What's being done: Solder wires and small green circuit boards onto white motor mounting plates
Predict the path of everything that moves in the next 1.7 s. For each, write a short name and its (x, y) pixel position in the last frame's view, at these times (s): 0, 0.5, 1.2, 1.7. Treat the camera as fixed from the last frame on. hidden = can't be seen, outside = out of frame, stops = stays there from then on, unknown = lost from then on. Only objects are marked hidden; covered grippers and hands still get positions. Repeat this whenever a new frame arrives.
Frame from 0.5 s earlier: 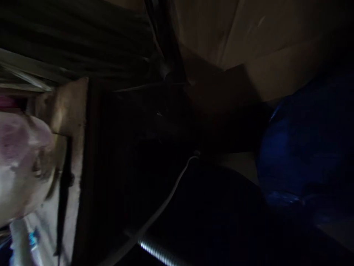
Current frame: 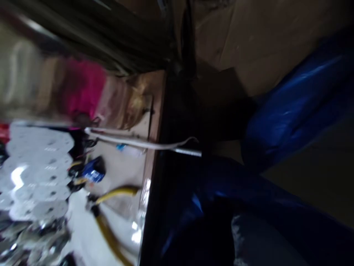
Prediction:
bundle of black cables: hidden (198, 218) hidden outside

